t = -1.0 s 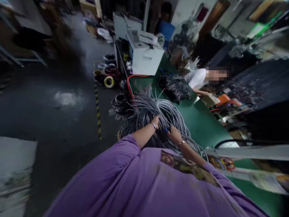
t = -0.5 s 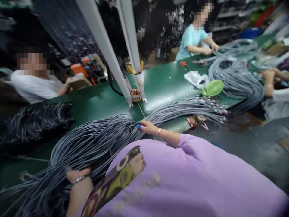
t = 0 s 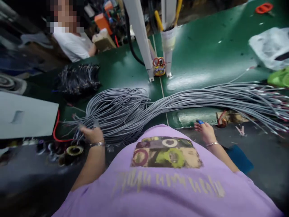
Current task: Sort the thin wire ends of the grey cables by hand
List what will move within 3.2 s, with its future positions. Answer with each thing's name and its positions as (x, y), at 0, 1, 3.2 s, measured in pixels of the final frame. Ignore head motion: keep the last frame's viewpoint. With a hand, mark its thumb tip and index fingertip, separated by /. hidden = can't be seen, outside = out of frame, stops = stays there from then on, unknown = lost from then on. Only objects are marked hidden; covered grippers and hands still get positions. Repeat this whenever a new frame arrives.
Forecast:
bundle of long grey cables: (151, 110) (158, 109) (171, 104)
left hand: (105, 120)/(98, 115) (149, 124)/(144, 115) (160, 113)/(162, 111)
right hand: (198, 122)/(198, 123) (198, 94)/(196, 97) (236, 108)/(236, 112)

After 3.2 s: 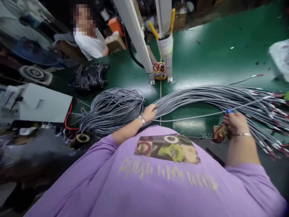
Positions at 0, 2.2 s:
bundle of long grey cables: (169, 102) (189, 106)
left hand: (158, 110)/(160, 108) (178, 125)/(183, 122)
right hand: (229, 110)/(228, 113) (208, 111)/(201, 108)

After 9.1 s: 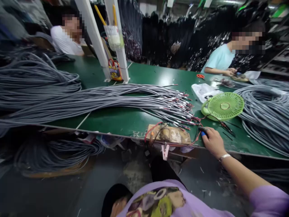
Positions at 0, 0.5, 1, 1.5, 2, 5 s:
right hand: (203, 133)/(201, 129) (200, 133)/(199, 126) (199, 137)/(197, 128) (197, 136)/(194, 128) (196, 134)/(195, 127) unknown

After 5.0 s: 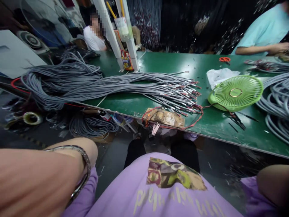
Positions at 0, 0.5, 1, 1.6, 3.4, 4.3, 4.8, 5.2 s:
bundle of long grey cables: (108, 86) (108, 86) (108, 86) (121, 84) (110, 94) stops
single grey cable with thin wire ends: hidden hidden hidden hidden (164, 133) (127, 162) (132, 164) (135, 162)

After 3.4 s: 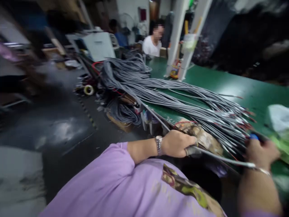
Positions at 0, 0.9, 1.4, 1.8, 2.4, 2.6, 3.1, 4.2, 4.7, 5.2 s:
single grey cable with thin wire ends: (199, 150) (149, 157) (151, 161) (154, 161) (167, 158) (168, 158) (166, 155) stops
left hand: (197, 152)/(194, 147) (159, 157)/(157, 158) (163, 162)/(160, 162) (165, 163)/(160, 161) (182, 158)/(177, 156) (184, 165)/(177, 159) (180, 152)/(175, 155) (180, 151)/(175, 153) (179, 153)/(174, 156) (179, 151)/(173, 154)

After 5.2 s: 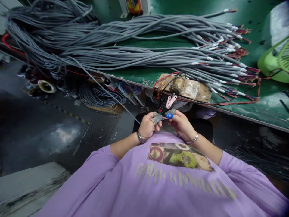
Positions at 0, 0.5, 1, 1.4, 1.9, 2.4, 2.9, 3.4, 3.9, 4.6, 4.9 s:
single grey cable with thin wire ends: (151, 123) (153, 126) (153, 126) (155, 127) (152, 122) (153, 118) (154, 118) (153, 120) (148, 123) (137, 120) (135, 115)
left hand: (163, 115)/(159, 121) (167, 122)/(162, 126) (168, 124)/(162, 127) (170, 125)/(163, 128) (167, 120)/(162, 121) (167, 115)/(165, 115) (168, 116)/(165, 117) (169, 118)/(165, 118) (162, 119)/(157, 122) (152, 116)/(147, 117) (148, 111)/(144, 112)
right hand: (167, 115)/(170, 116) (164, 116)/(166, 116) (167, 113)/(167, 115) (164, 117)/(167, 117) (183, 90)/(171, 102) (177, 90)/(167, 102) (177, 89)/(167, 100) (184, 91)/(167, 102) (176, 103)/(166, 109) (178, 114)/(174, 116) (175, 109)/(172, 111)

